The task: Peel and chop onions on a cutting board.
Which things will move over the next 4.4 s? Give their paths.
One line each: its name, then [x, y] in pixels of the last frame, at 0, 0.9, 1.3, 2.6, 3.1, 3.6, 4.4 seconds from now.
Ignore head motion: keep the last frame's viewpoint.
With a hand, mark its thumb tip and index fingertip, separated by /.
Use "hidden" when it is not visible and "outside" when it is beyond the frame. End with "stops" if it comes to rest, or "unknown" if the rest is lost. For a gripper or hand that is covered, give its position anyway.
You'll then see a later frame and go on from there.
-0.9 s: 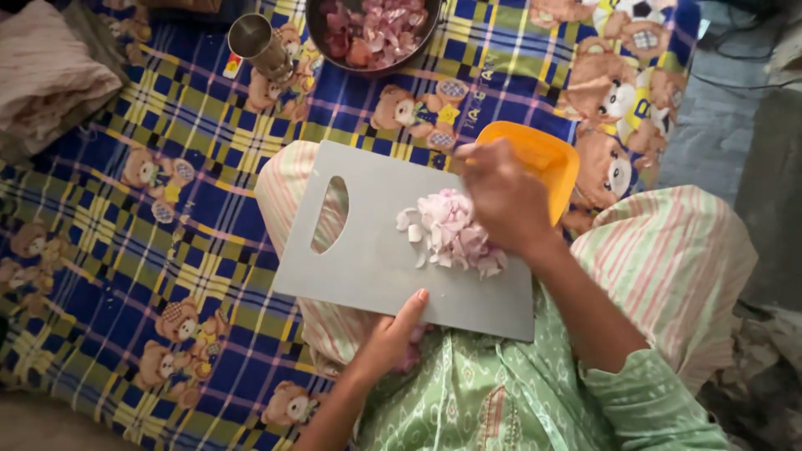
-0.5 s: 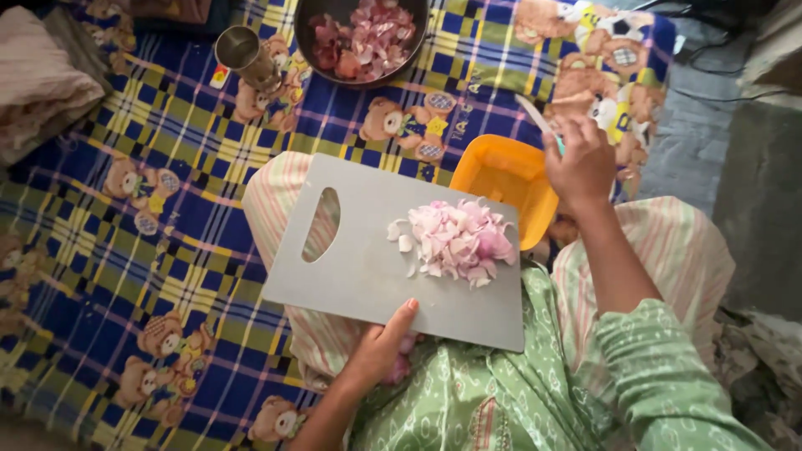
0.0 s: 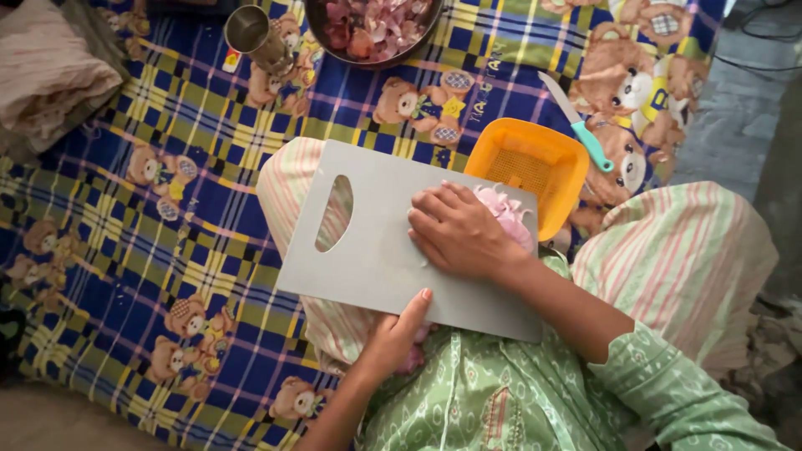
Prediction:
grey cutting board: [411, 241] [414, 240] [414, 239] [415, 238] [413, 242] [413, 244] [378, 244]
chopped onion pieces: [499, 219] [498, 225] [505, 225] [520, 176] stops
handful of peeled onions: [415, 351] [417, 349] [418, 351] [418, 353] [416, 355] [415, 356] [374, 351]
left hand: [425, 295]/[433, 313] [426, 294]/[436, 307] [428, 294]/[438, 316] [427, 297]/[436, 310] [426, 298]/[436, 316] [424, 299]/[437, 305] [368, 295]/[379, 321]
right hand: [413, 237]/[417, 221] [473, 187]/[472, 170] [503, 173]/[494, 160] [434, 302]/[410, 247] [458, 231]/[453, 181] [434, 260]/[436, 203] [548, 195]/[554, 178]

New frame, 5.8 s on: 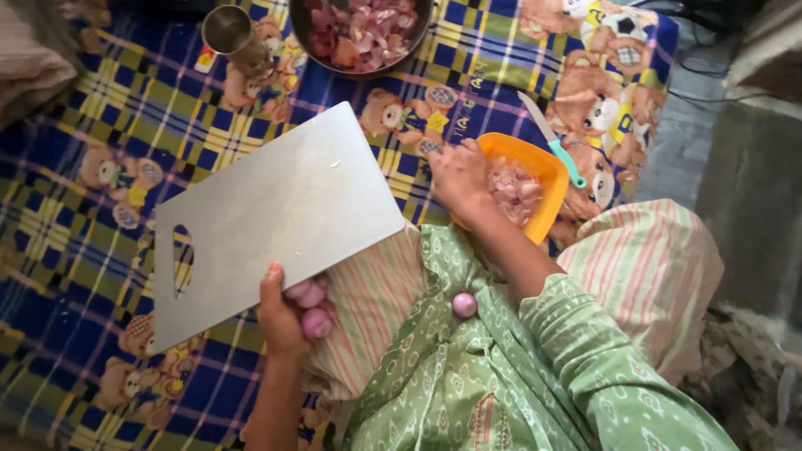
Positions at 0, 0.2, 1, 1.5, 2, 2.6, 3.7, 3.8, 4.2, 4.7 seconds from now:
grey cutting board: [273, 225] [272, 230] [279, 228] [280, 230] [268, 252] [414, 163] [467, 153] [459, 154] [446, 153] [446, 153]
knife with teal handle: [553, 140] [553, 140] [553, 140] [553, 140] [553, 140] [567, 147] [480, 346] [469, 372] [579, 269] [450, 113]
orange plastic bowl: [511, 190] [511, 190] [511, 190] [511, 190] [507, 185] [604, 61] stops
chopped onion pieces: [513, 190] [513, 190] [513, 190] [513, 190] [508, 190] [592, 70] stops
handful of peeled onions: [311, 308] [311, 312] [317, 311] [315, 313] [315, 324] [420, 259] [464, 227] [455, 228] [449, 251] [399, 116]
single peeled onion: [464, 304] [464, 304] [464, 304] [464, 304] [464, 304] [464, 304] [469, 343] [473, 354] [515, 254] [440, 111]
left hand: [272, 267]/[308, 277] [272, 270]/[305, 273] [279, 268]/[313, 274] [274, 270]/[312, 271] [283, 275]/[307, 278] [406, 202]/[416, 233] [475, 177]/[482, 206] [466, 180]/[473, 208] [482, 221]/[478, 246] [421, 114]/[414, 105]
right hand: [438, 169]/[434, 159] [434, 174]/[430, 162] [429, 184]/[425, 169] [453, 196]/[458, 193] [556, 162]/[559, 147] [564, 143]/[593, 145] [469, 351]/[468, 321] [476, 365]/[471, 333] [511, 269]/[510, 257] [427, 124]/[441, 101]

